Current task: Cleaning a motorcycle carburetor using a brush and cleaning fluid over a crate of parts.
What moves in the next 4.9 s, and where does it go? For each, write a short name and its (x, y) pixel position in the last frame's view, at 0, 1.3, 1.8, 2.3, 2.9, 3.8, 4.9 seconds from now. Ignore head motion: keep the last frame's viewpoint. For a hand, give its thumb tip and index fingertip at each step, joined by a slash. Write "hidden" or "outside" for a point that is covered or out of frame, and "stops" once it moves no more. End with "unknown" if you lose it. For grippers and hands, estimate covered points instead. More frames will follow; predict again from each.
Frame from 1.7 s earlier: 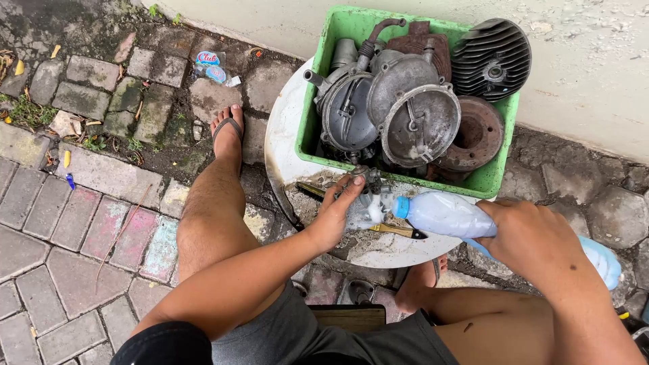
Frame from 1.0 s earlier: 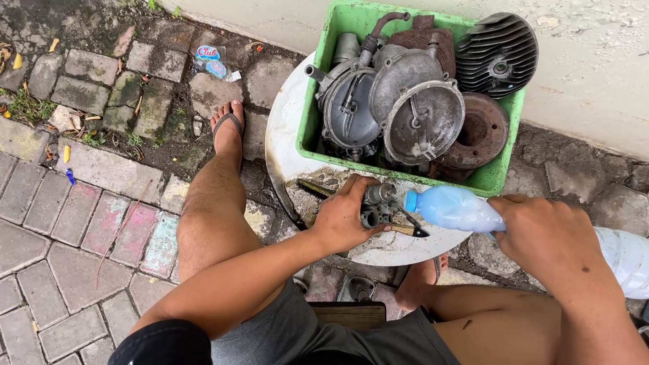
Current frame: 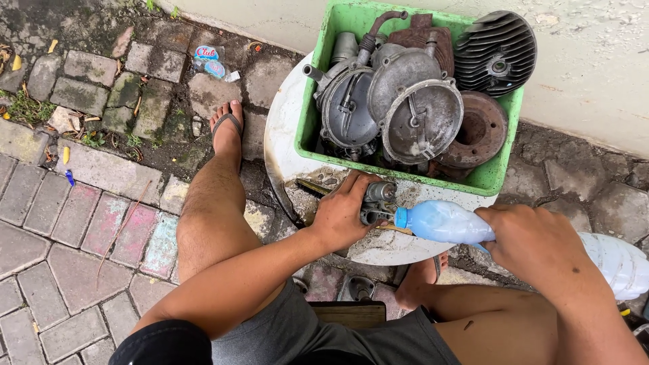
left hand: (386, 221)/(377, 180) (379, 218)/(375, 179) (388, 219)/(372, 179) (388, 218)/(373, 177) (362, 221)/(379, 182) (366, 217)/(378, 184) (396, 226)/(376, 181)
right hand: (498, 244)/(494, 235) (499, 239)/(497, 237) (512, 234)/(507, 235) (506, 233)/(508, 236) (497, 240)/(505, 240) (479, 250)/(489, 247) (504, 236)/(505, 233)

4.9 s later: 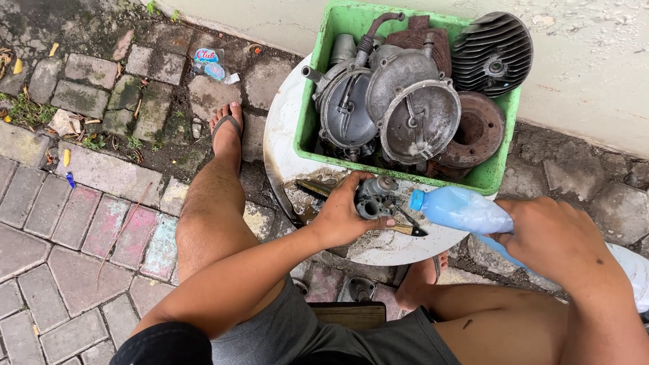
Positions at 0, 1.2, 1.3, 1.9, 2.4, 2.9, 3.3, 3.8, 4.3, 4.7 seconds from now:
small grey metal carburetor: (375, 198) (366, 188) (365, 186) (369, 193) (377, 209) (389, 211) (374, 204) (359, 187) (350, 184) (351, 180)
plastic bottle with blue cap: (529, 238) (506, 240) (509, 238) (499, 230) (533, 229) (504, 218) (510, 218) (504, 225) stops
paintbrush with black-tipped wooden handle: (396, 228) (396, 228) (396, 228) (396, 228) (396, 228) (396, 228) (396, 228) (396, 228) (377, 227) (456, 190)
left hand: (394, 225)/(374, 181) (346, 164)/(373, 180) (344, 165)/(370, 182) (367, 181)/(341, 180) (396, 234)/(377, 186) (400, 235)/(381, 194) (389, 226)/(366, 184) (379, 213)/(353, 168) (370, 206)/(345, 163) (376, 206)/(346, 164)
right hand: (501, 234)/(502, 232) (485, 244)/(485, 243) (485, 240)/(485, 237) (491, 242)/(494, 232) (530, 237)/(545, 219) (481, 217)/(493, 222) (489, 223)/(524, 225) (401, 247)/(400, 241) (391, 248)/(394, 230) (458, 187)/(460, 187)

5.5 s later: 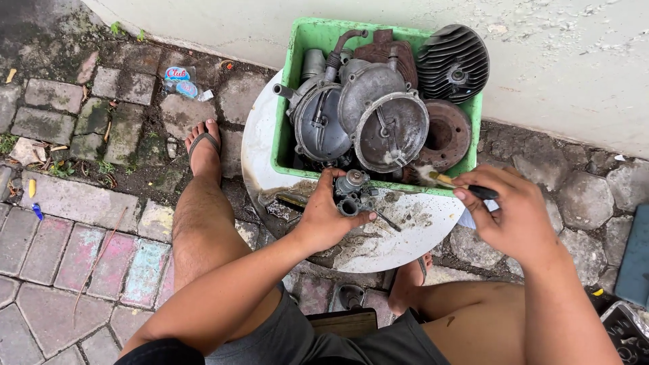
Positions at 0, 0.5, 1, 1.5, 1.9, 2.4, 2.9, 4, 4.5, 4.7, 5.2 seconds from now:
small grey metal carburetor: (352, 193) (361, 202) (360, 202) (349, 205) (349, 200) (348, 198) (338, 203) (334, 205) (349, 214) (353, 210) (358, 207)
paintbrush with black-tipped wooden handle: (454, 184) (454, 198) (455, 196) (427, 205) (431, 200) (437, 202) (407, 217) (422, 191) (429, 202) (440, 202) (447, 200)
left hand: (375, 217)/(346, 175) (384, 229)/(360, 185) (380, 224)/(357, 186) (343, 185)/(336, 187) (339, 180)/(329, 185) (338, 178)/(326, 188) (315, 177)/(331, 167) (321, 176)/(348, 200) (337, 192)/(351, 181) (348, 199)/(343, 184) (383, 238)/(339, 180)
right hand: (457, 193)/(455, 184) (479, 206)/(473, 199) (468, 199)/(466, 200) (445, 212)/(429, 210) (437, 204)/(425, 200) (443, 209)/(432, 204) (410, 231)/(403, 223) (446, 193)/(431, 194) (443, 215)/(430, 206) (456, 213)/(444, 206) (453, 207)/(446, 203)

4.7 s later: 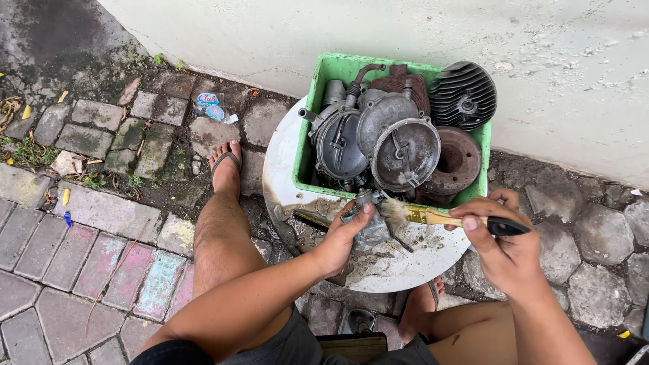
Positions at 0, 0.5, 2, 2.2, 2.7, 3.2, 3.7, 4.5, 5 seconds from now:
paintbrush with black-tipped wooden handle: (451, 219) (456, 217) (417, 234) (417, 236) (418, 233) (427, 228) (422, 233) (468, 204) (464, 213)
left hand: (365, 210)/(359, 200) (397, 248)/(356, 196) (368, 251)/(367, 204) (366, 253)/(368, 207) (374, 252)/(363, 207) (368, 251)/(375, 207) (376, 248)/(366, 206) (393, 251)/(373, 203) (390, 242)/(372, 201)
right hand: (466, 222)/(455, 217) (463, 217)/(456, 214) (423, 235)/(415, 233) (419, 241)/(413, 237) (425, 232)/(417, 230) (432, 228)/(428, 229) (428, 236)/(424, 236) (484, 195)/(471, 198) (471, 202)/(461, 211)

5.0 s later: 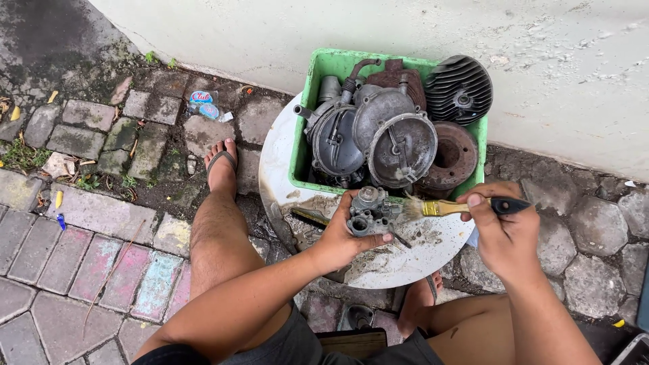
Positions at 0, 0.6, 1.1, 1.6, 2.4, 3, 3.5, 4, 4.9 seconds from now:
paintbrush with black-tipped wooden handle: (463, 208) (452, 212) (463, 212) (464, 207) (431, 223) (426, 219) (426, 224) (423, 224) (438, 220)
left hand: (389, 238)/(370, 196) (372, 215)/(357, 191) (364, 202)/(377, 218) (357, 193)/(375, 210) (341, 198)/(357, 189) (344, 201)/(367, 198) (343, 200)/(366, 200) (344, 196)/(329, 192) (350, 203)/(351, 197)
right hand: (471, 197)/(461, 206) (466, 217)/(454, 209) (478, 210)/(460, 207) (484, 208)/(465, 205) (444, 226)/(432, 220) (432, 224)/(425, 221) (431, 231)/(424, 225) (434, 229)/(423, 223) (448, 219)/(437, 217)

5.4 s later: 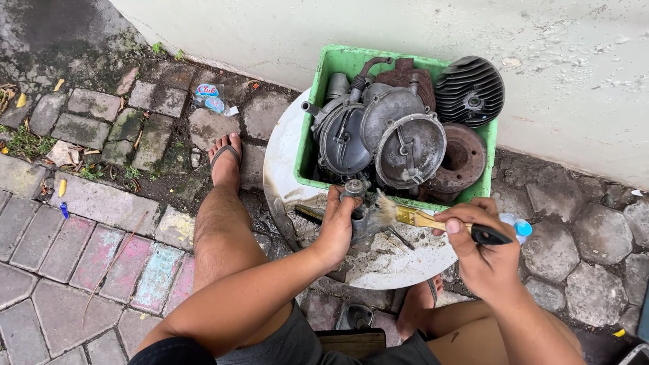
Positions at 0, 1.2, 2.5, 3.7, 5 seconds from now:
paintbrush with black-tipped wooden handle: (441, 223) (429, 234) (422, 239) (410, 243) (456, 219)
left hand: (355, 198)/(350, 194) (340, 195)/(355, 197) (349, 197)/(361, 197) (354, 198)/(353, 192) (357, 202)/(365, 202)
right hand: (450, 221)/(435, 219) (433, 237)/(428, 234) (428, 240)/(424, 244) (417, 248)/(410, 248) (463, 213)/(451, 216)

